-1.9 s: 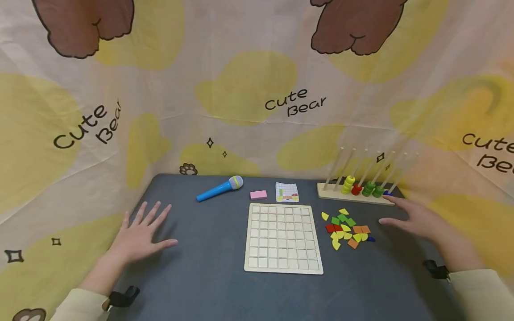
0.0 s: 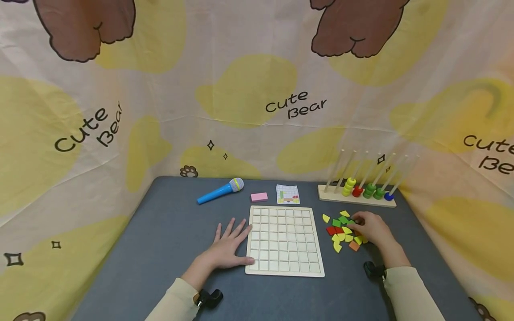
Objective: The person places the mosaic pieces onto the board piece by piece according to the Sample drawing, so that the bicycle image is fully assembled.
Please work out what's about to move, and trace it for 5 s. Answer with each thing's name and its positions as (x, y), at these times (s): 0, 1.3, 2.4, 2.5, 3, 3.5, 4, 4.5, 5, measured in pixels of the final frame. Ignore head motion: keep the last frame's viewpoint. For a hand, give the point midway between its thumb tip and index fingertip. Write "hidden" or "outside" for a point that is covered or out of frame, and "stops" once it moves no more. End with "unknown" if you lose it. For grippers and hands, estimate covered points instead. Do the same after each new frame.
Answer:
green square mosaic tile: (351, 224) (328, 208) (289, 212) (285, 212) (274, 217) (266, 224) stops
right hand: (347, 224) (325, 208) (287, 211) (284, 212) (272, 217) (263, 222) (261, 224) (263, 223) (270, 216)

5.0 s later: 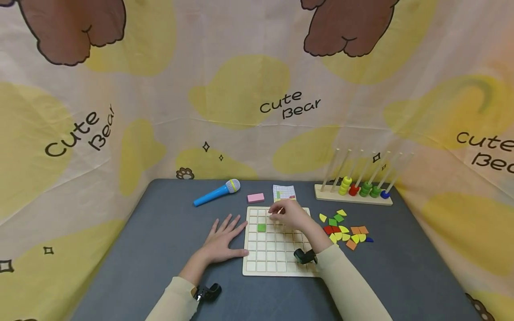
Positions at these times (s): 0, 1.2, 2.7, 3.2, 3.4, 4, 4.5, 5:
green square mosaic tile: (339, 218) hidden (336, 216) (327, 211) (321, 210) (304, 211) (293, 214) (278, 220)
right hand: (267, 216) (321, 208) (336, 219) (326, 210) (321, 209) (304, 211) (292, 215) (276, 220)

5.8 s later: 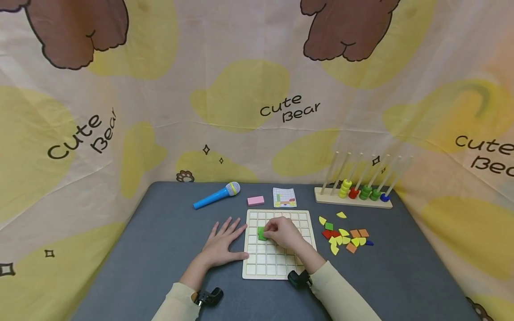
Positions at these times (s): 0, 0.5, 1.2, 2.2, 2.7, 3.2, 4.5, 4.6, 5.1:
yellow quarter-circle mosaic tile: (322, 220) (322, 220) (322, 220) (322, 220) (322, 220) (319, 215) (281, 218) (279, 220) (271, 227)
right hand: (260, 235) (258, 238) (276, 219) (313, 215) (318, 219) (316, 216) (278, 220) (275, 221) (267, 226)

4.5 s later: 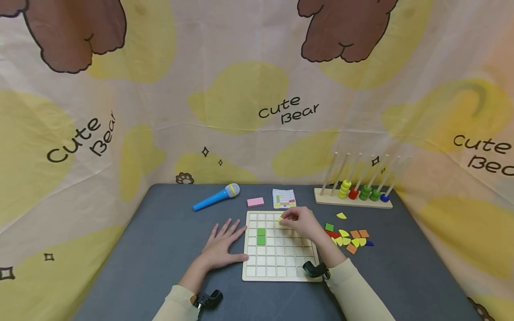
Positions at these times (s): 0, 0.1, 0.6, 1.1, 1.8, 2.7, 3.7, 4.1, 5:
yellow quarter-circle mosaic tile: (281, 220) (279, 222) (271, 229) stops
green square mosaic tile: (329, 227) (329, 227) (329, 227) (329, 227) (329, 227) hidden (329, 226) (328, 227) (298, 226)
right hand: (278, 222) (275, 223) (267, 228) (265, 232) (272, 224) (299, 218) (326, 225) (326, 227) (298, 227)

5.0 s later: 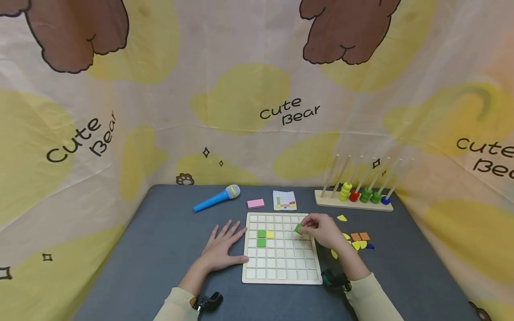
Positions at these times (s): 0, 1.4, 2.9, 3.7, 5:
green square mosaic tile: (299, 228) (262, 252) stops
right hand: (298, 229) (259, 251) (313, 230) (338, 238) (338, 231)

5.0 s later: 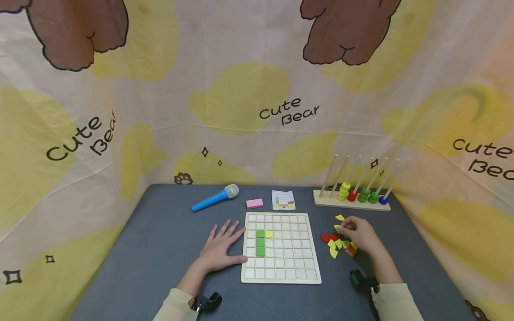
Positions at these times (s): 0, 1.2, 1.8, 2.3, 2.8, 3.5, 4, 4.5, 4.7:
yellow quarter-circle mosaic tile: (338, 227) (290, 236) (262, 250) (251, 260) stops
right hand: (337, 230) (287, 235) (260, 250) (249, 259) (247, 261) (260, 246) (295, 224) (319, 214) (325, 212)

